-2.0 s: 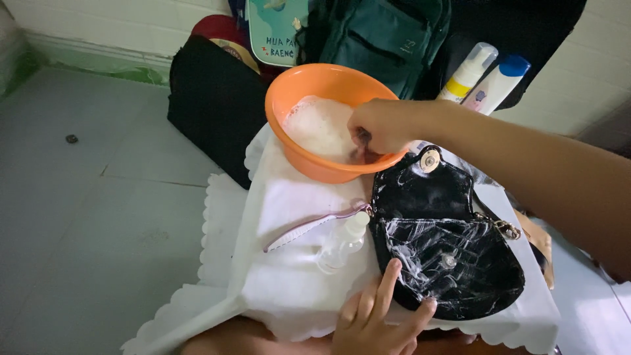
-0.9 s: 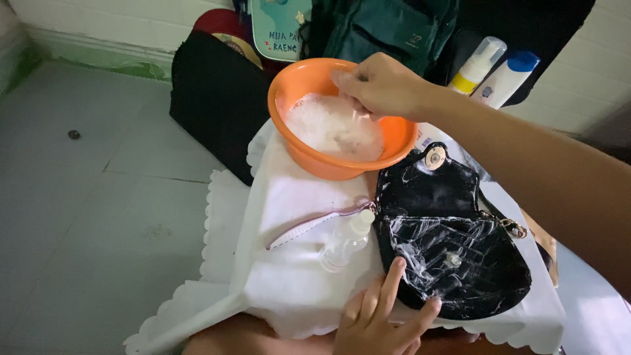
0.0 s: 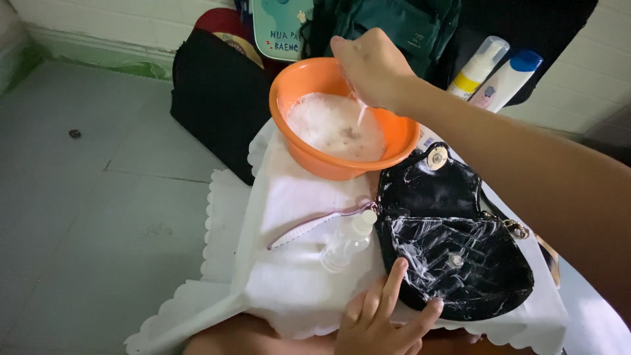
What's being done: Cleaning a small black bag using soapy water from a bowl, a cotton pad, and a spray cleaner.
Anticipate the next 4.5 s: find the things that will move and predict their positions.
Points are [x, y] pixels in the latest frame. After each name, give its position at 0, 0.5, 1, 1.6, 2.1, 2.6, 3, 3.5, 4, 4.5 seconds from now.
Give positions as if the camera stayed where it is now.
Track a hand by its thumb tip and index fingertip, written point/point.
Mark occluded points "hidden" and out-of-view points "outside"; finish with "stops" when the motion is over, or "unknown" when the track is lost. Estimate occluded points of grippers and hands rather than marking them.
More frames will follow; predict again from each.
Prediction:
wet gray cotton pad: [359, 71] [356, 73] [354, 75] hidden hidden [360, 65] [402, 99] [497, 207] [483, 269] [495, 244]
left hand: [425, 317]/[436, 291] [425, 316]/[438, 291] [424, 319]/[436, 292] [426, 319]/[438, 291] [423, 319]/[437, 292] [417, 323]/[436, 292] [414, 329]/[438, 296] [419, 330]/[437, 299] [426, 330]/[438, 297] [424, 329]/[436, 295]
right hand: [340, 45]/[354, 88] [341, 49]/[350, 81] [347, 95]/[337, 91] [343, 57]/[356, 93] [349, 1]/[366, 43] [357, 64]/[363, 65] [405, 107]/[390, 95] [493, 210]/[489, 197] [486, 290]/[472, 287] [502, 264]/[493, 253]

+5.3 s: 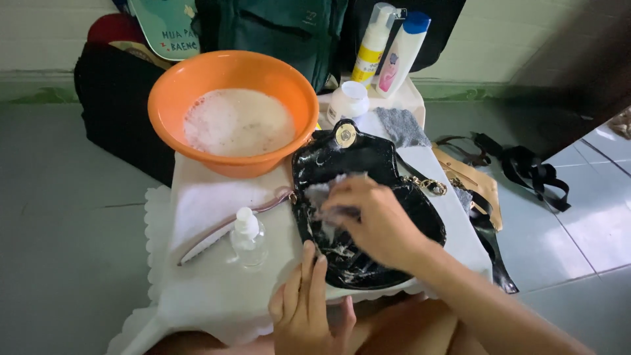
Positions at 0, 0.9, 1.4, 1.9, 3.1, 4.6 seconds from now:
wet gray cotton pad: [333, 199] [326, 226] [369, 250] [401, 221] [316, 238] [405, 207]
left hand: [348, 301]/[322, 259] [348, 303]/[357, 278] [352, 306]/[356, 277] [350, 302]/[356, 277] [348, 303]/[352, 271] [345, 299]/[352, 273]
right hand: [336, 221]/[324, 213] [327, 244]/[310, 218] [390, 289]/[365, 288] [421, 243]/[401, 224] [324, 257]/[308, 241] [436, 236]/[403, 211]

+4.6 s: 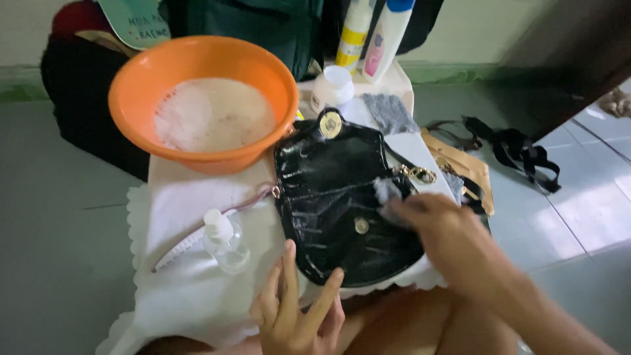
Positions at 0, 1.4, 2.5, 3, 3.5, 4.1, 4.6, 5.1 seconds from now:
wet gray cotton pad: [391, 199] [309, 221] [368, 262] [378, 239] [339, 236] [276, 104] [239, 111] [224, 114]
left hand: [333, 297]/[339, 270] [336, 300]/[340, 273] [338, 305]/[344, 274] [338, 304]/[341, 273] [339, 303]/[344, 272] [342, 302]/[346, 272] [345, 302]/[346, 269] [341, 298]/[347, 268]
right hand: [424, 227]/[390, 203] [334, 239]/[300, 230] [421, 279]/[366, 281] [402, 279]/[372, 264] [376, 256]/[350, 240] [274, 106]/[271, 102] [257, 128]/[245, 119] [253, 110]/[249, 108]

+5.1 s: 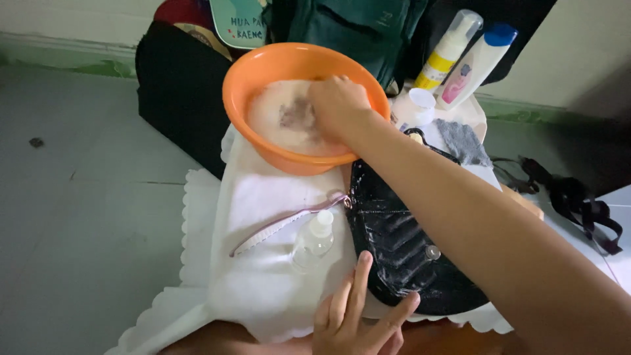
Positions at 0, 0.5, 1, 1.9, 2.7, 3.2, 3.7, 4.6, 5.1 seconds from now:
right hand: [327, 115]/[323, 112] [297, 141]/[296, 130] [325, 127]/[311, 113] [321, 128]/[312, 127] stops

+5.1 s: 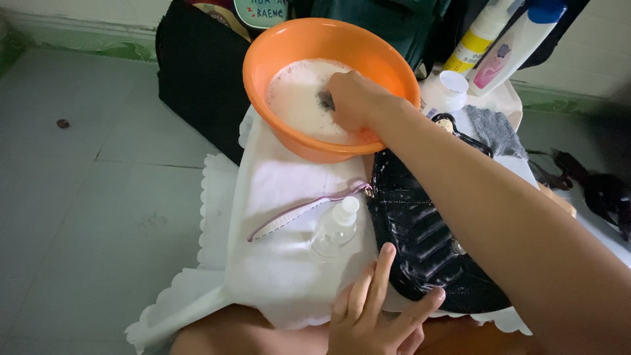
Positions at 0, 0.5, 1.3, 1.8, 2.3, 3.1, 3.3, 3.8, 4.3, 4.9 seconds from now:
wet gray cotton pad: [326, 101] [326, 97] [326, 98] [333, 115] [321, 110] [326, 101] [326, 114] [317, 117] [355, 55] [382, 98]
right hand: [343, 112]/[335, 109] [344, 109]/[333, 104] [346, 115]/[334, 106] [353, 119]/[341, 113] [341, 121]/[347, 129] [351, 122]/[345, 121] [352, 95]/[357, 96] [337, 104]/[330, 106] outside [367, 129]/[398, 113]

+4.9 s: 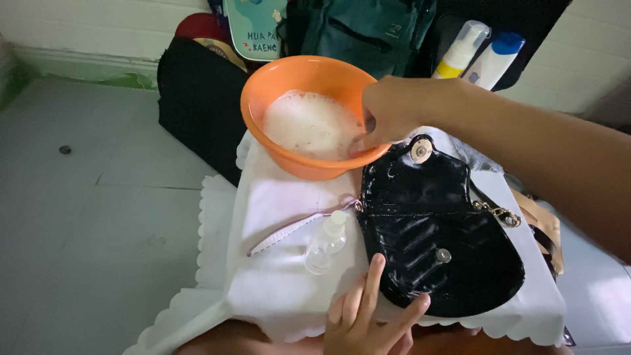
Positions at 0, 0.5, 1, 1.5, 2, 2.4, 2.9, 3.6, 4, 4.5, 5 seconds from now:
wet gray cotton pad: [369, 123] [344, 126] [333, 72] [332, 54] [325, 54] [329, 59] [333, 66] [331, 69] [330, 71] [336, 85] [338, 87]
right hand: [357, 151]/[384, 136] [355, 121]/[361, 124] [322, 88]/[333, 92] [313, 69]/[332, 87] [304, 48]/[328, 90] [322, 39]/[328, 71] [322, 82]/[314, 83] [319, 52]/[337, 90] [321, 66]/[343, 88] [329, 94]/[328, 100] [331, 93]/[329, 103]

